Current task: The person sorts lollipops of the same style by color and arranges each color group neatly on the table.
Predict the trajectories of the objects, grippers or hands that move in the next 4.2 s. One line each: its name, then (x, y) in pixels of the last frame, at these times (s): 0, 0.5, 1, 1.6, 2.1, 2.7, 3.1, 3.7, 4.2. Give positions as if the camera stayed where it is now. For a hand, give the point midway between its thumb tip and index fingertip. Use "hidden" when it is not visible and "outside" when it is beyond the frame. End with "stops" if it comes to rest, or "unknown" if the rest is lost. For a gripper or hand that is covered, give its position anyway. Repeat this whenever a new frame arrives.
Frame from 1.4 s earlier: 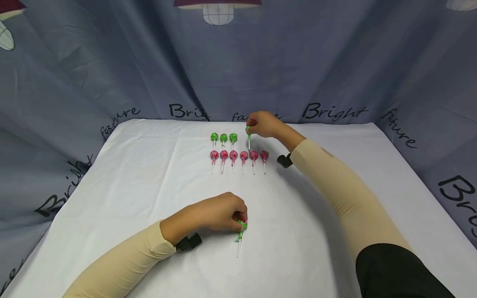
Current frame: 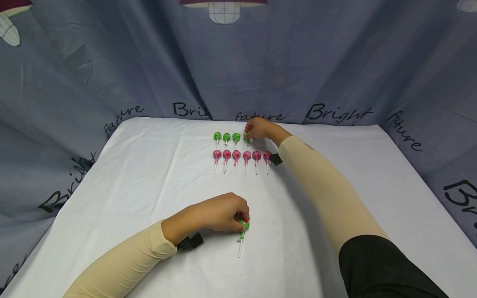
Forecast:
green lollipop: (244, 228) (244, 228) (244, 228) (247, 202) (252, 161) (256, 140) (257, 136) (258, 135) hidden
left hand: (250, 229) (250, 228) (249, 228) (253, 200) (258, 160) (264, 139) (265, 133) (267, 133) unknown
right hand: (251, 135) (251, 135) (255, 136) (262, 141) (272, 152) (290, 167) (309, 171) (326, 171) unknown

